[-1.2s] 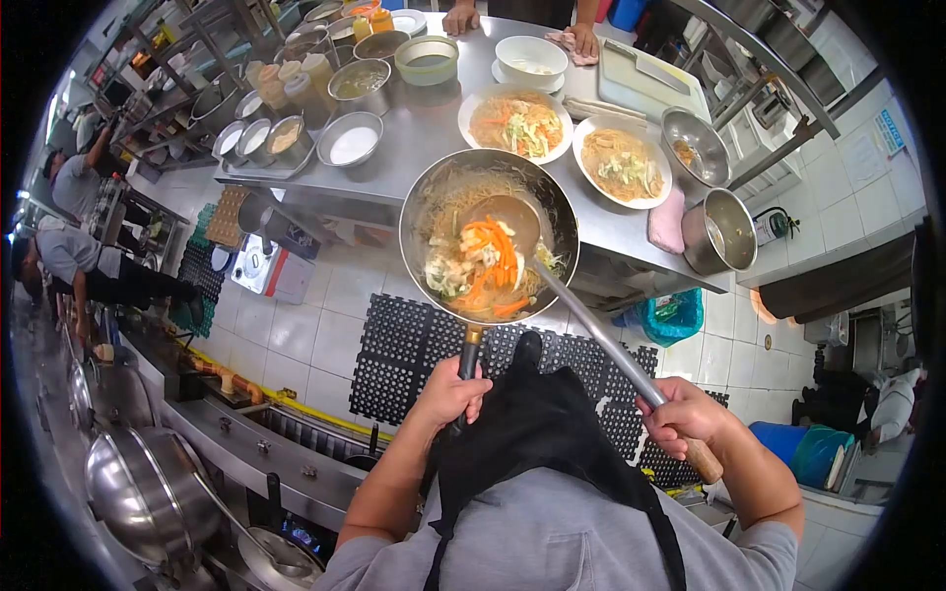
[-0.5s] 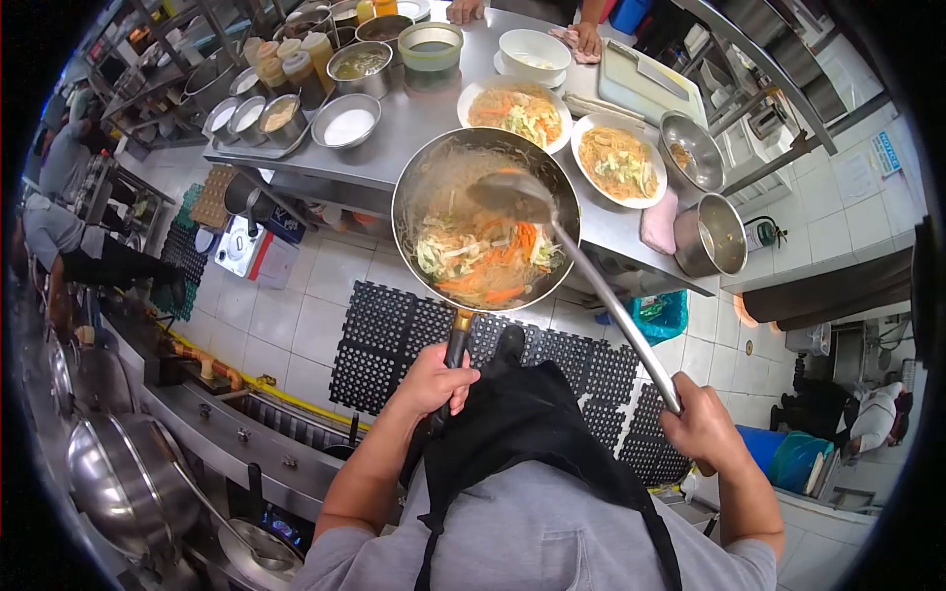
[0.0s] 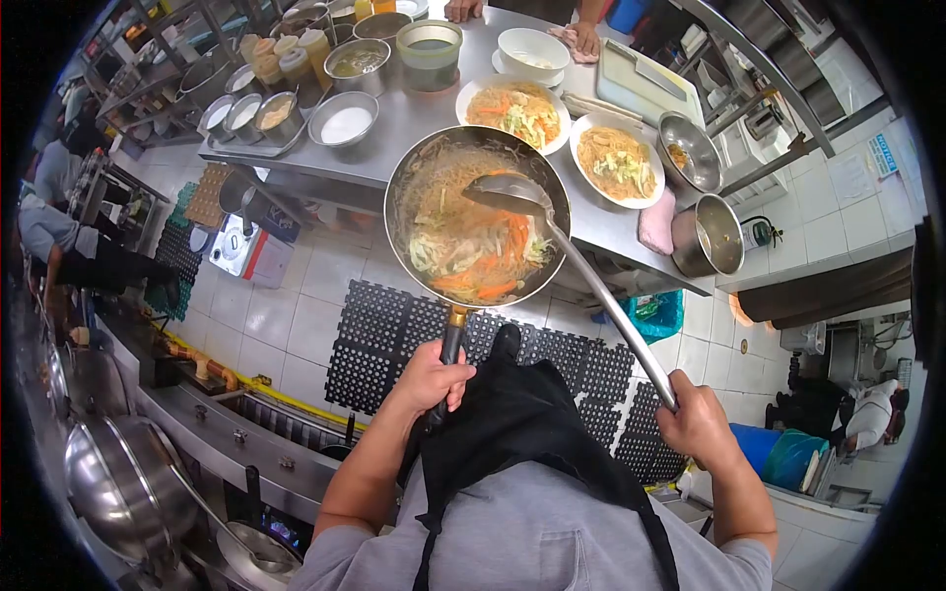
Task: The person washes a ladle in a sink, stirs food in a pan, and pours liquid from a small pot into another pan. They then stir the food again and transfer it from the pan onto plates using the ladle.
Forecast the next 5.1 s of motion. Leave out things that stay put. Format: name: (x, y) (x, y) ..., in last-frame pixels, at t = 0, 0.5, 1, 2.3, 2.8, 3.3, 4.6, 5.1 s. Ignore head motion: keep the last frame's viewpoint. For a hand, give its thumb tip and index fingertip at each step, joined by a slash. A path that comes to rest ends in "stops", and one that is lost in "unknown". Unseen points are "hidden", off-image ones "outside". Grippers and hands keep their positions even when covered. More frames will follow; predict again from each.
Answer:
frying pan with black handle: (476, 220) (482, 226) (475, 212) (526, 219) (562, 190) (564, 191) (513, 178) (465, 168)
long steel ladle: (582, 269) (561, 309) (603, 251) (640, 295) (727, 198) (700, 193) (663, 202) (633, 213)
left hand: (474, 370)/(460, 365) (477, 373)/(462, 367) (477, 367)/(462, 363) (504, 373)/(491, 369) (552, 340)/(542, 333) (563, 340)/(551, 335) (502, 327)/(490, 323) (430, 312)/(414, 307)
right hand: (666, 410)/(673, 393) (633, 428)/(631, 424) (665, 401)/(673, 390) (691, 402)/(686, 393) (749, 275)/(748, 267) (722, 264)/(725, 257) (714, 277)/(717, 262) (642, 358)/(644, 348)

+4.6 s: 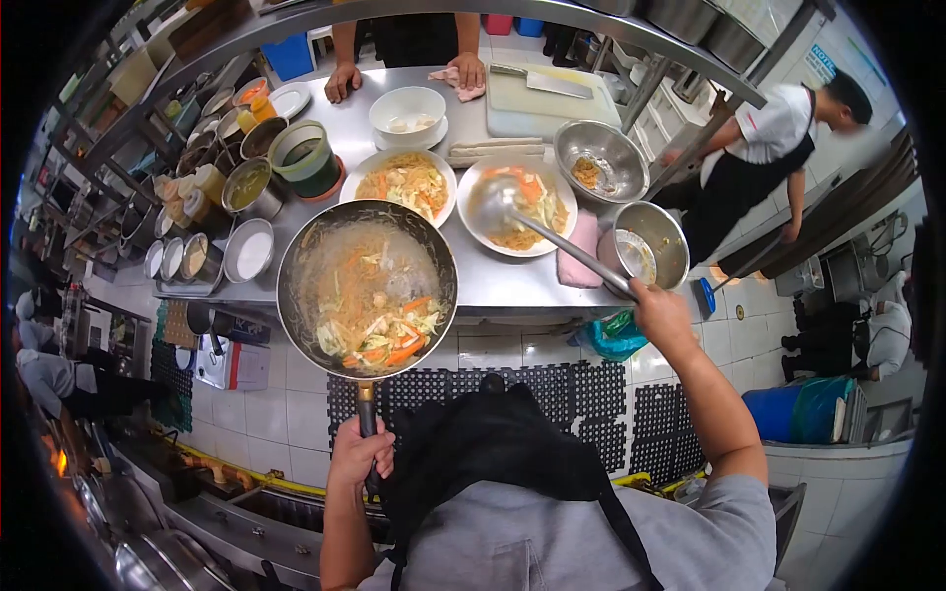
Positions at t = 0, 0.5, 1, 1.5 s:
frying pan with black handle: (368, 293) (328, 293) (360, 302) (365, 296)
long steel ladle: (559, 242) (505, 283) (454, 385) (489, 319)
left hand: (391, 436)/(378, 436) (335, 429)/(322, 427) (353, 437)/(341, 433) (378, 438)/(366, 437)
right hand: (640, 305)/(639, 288) (542, 439)/(546, 425) (570, 472)/(564, 453) (564, 462)/(572, 442)

